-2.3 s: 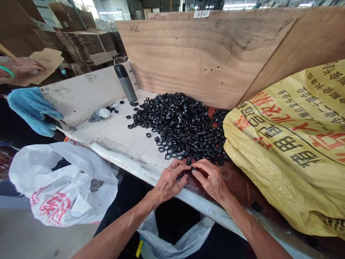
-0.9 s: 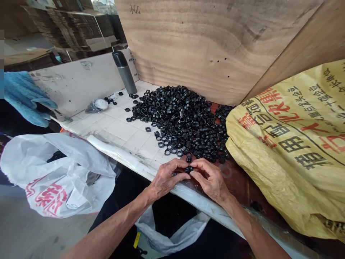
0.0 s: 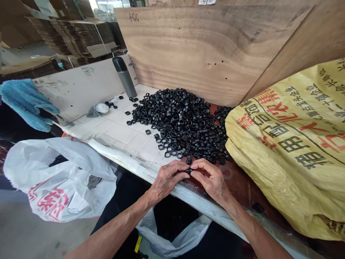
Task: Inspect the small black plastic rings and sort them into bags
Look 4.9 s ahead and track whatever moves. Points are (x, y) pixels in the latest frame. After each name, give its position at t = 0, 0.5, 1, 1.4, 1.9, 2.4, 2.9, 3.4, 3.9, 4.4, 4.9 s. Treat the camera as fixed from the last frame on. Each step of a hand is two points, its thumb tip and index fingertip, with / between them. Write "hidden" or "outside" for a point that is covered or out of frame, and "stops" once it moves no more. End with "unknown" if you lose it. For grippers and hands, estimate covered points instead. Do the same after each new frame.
small black plastic ring: (189, 171) (189, 173) (188, 171) (188, 170) (187, 172) (187, 171) (182, 213) hidden hidden hidden hidden
small black plastic ring: hidden hidden hidden hidden hidden hidden (206, 193) (199, 172) (192, 165) (184, 171) (185, 164)
left hand: (188, 177)/(190, 169) (188, 177)/(191, 171) (187, 174)/(189, 168) (186, 173)/(189, 168) (186, 175)/(189, 170) (186, 174)/(188, 170) (182, 228)/(187, 217) (178, 168)/(178, 164) (173, 161)/(177, 159) (173, 163)/(173, 155) (176, 167)/(178, 158)
right hand: (194, 171)/(191, 170) (194, 172)/(192, 162) (193, 173)/(192, 176) (192, 175)/(194, 179) (192, 176)/(190, 172) (192, 176)/(189, 172) (210, 198)/(210, 189) (199, 174)/(195, 172) (192, 166)/(189, 163) (184, 173)/(182, 167) (186, 167)/(184, 162)

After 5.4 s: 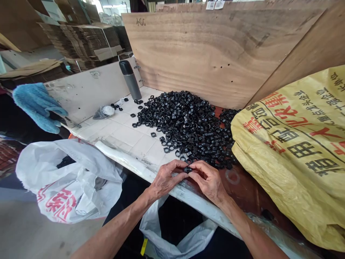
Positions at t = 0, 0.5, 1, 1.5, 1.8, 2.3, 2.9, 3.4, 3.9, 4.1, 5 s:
right hand: (191, 172)/(190, 170) (191, 172)/(189, 170) (192, 172)/(191, 166) (191, 172)/(189, 169) (191, 170)/(191, 167) (193, 171)/(190, 167) (192, 171)/(192, 163) (192, 171)/(192, 178) (190, 174)/(193, 178) (192, 172)/(192, 174) (192, 173)/(190, 172)

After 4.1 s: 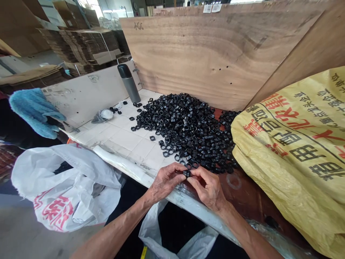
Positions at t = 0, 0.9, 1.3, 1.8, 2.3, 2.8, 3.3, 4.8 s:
small black plastic ring: (187, 173) (187, 176) (189, 180) (182, 191) hidden hidden hidden hidden
small black plastic ring: (186, 173) (186, 176) (187, 180) (181, 191) hidden hidden hidden hidden
small black plastic ring: hidden hidden hidden hidden hidden (199, 171) (192, 172) (191, 174)
small black plastic ring: hidden hidden hidden hidden hidden (183, 169) (187, 171) (189, 174)
left hand: (186, 176)/(188, 172) (186, 179)/(188, 175) (186, 184)/(188, 179) (179, 195)/(181, 190) (187, 208)/(186, 199) (185, 172)/(186, 169) (187, 174)/(188, 167) (190, 180)/(192, 172)
right hand: (192, 178)/(192, 180) (192, 179)/(190, 178) (190, 184)/(190, 182) (186, 196)/(186, 193) (201, 176)/(201, 177) (199, 173)/(198, 171) (196, 175)/(194, 171) (192, 176)/(193, 184)

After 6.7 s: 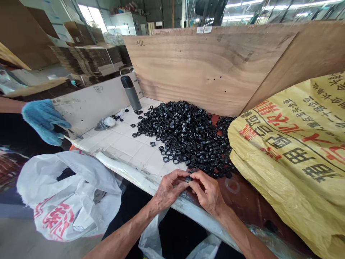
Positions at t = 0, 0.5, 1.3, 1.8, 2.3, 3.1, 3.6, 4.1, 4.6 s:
small black plastic ring: hidden hidden hidden hidden (216, 174) (195, 180) (193, 181) (194, 182) (193, 179)

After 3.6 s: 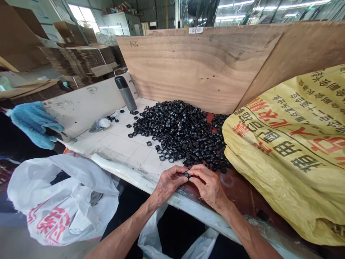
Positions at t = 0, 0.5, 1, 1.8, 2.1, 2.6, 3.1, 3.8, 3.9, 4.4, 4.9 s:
small black plastic ring: hidden hidden hidden hidden hidden (209, 164) (191, 172) stops
left hand: (189, 179)/(189, 172) (189, 181)/(191, 176) (188, 177)/(188, 172) (186, 186)/(189, 181) (193, 179)/(195, 176) (188, 177)/(188, 173) (189, 176)/(187, 168) (191, 179)/(189, 172) (192, 180)/(190, 173) (189, 176)/(187, 170) (190, 177)/(189, 170)
right hand: (194, 176)/(188, 174) (192, 173)/(194, 182) (191, 177)/(195, 185) (192, 178)/(195, 182) (208, 169)/(206, 165) (206, 165)/(204, 160) (192, 174)/(192, 169) (194, 174)/(192, 177) (194, 173)/(196, 182) (191, 176)/(196, 184) (194, 174)/(191, 174)

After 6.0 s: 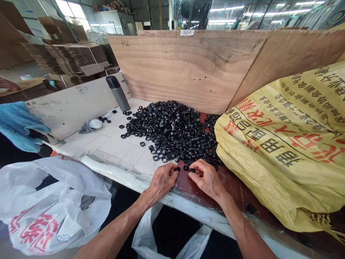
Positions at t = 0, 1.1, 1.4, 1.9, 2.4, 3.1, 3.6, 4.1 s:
small black plastic ring: (192, 170) (188, 174) (188, 174) (187, 174) (186, 170) (178, 171) (177, 172) (175, 173)
small black plastic ring: (186, 168) (186, 168) (186, 168) (186, 168) (176, 170) (173, 170) (174, 171) (174, 173)
left hand: (176, 171)/(179, 170) outside outside (165, 195)/(165, 191) (178, 175)/(177, 169) (178, 176)/(177, 169) unknown
right hand: (192, 172)/(189, 171) (187, 177)/(186, 173) (187, 176)/(186, 173) (187, 178)/(184, 173) (186, 173)/(186, 168) (185, 176)/(187, 174) unknown

